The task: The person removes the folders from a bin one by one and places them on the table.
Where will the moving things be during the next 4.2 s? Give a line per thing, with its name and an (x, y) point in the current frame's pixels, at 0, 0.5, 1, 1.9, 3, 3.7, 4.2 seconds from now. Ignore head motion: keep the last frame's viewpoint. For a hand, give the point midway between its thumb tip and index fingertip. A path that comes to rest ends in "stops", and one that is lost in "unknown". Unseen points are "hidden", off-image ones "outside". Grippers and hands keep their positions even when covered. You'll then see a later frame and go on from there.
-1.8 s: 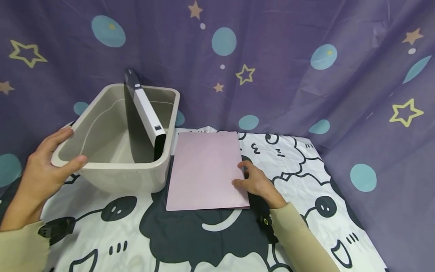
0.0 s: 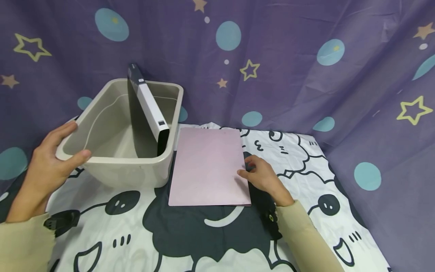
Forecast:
right hand: (237, 167) (237, 165) (237, 161) (227, 162) (211, 150) (200, 144) (197, 137)

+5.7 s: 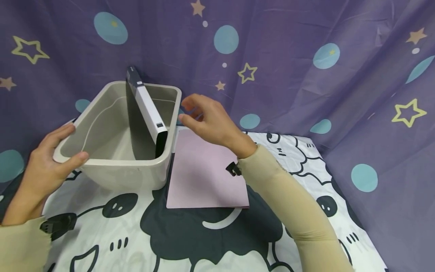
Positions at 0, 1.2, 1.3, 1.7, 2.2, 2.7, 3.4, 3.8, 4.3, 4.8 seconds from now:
right hand: (175, 113) (150, 106) (148, 105) (143, 106) (137, 109) (134, 112) (138, 121) (139, 121) (142, 120) (146, 117)

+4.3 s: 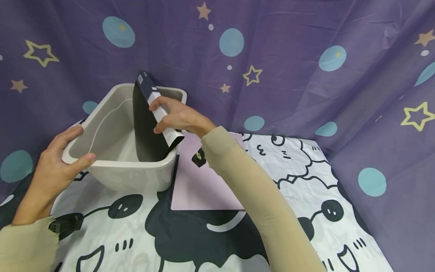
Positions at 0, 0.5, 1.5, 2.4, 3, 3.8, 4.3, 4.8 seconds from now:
black folder with white spine label: (152, 123) (153, 121) (157, 120) (159, 118) (160, 118) (163, 118) stops
right hand: (148, 122) (152, 119) (164, 114) (170, 113) (174, 111) (179, 111) (180, 110) (184, 108)

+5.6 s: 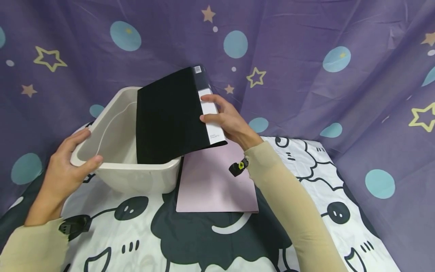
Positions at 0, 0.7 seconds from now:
black folder with white spine label: (177, 116) (186, 116)
right hand: (195, 109) (206, 110)

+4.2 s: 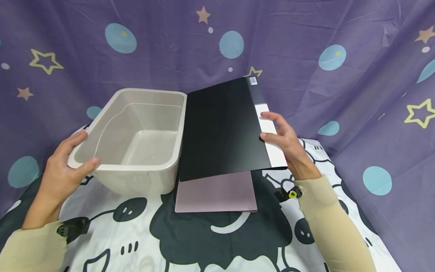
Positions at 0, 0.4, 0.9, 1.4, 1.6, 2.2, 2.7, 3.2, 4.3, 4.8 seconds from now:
black folder with white spine label: (230, 129) (235, 133) (240, 135) (246, 140) (248, 142) (256, 145) (265, 148) (276, 149) (284, 158) (288, 160)
right hand: (256, 126) (260, 129) (264, 132) (269, 136) (271, 138) (278, 142) (287, 145) (299, 146) (305, 153) (308, 155)

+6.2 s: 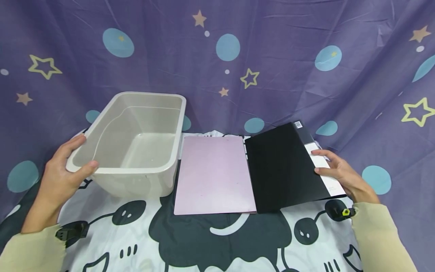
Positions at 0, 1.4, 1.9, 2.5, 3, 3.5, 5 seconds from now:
black folder with white spine label: (290, 166) (288, 171) (286, 173) stops
right hand: (308, 162) (309, 171) (307, 173) (305, 175) (304, 177) (304, 176) (305, 180)

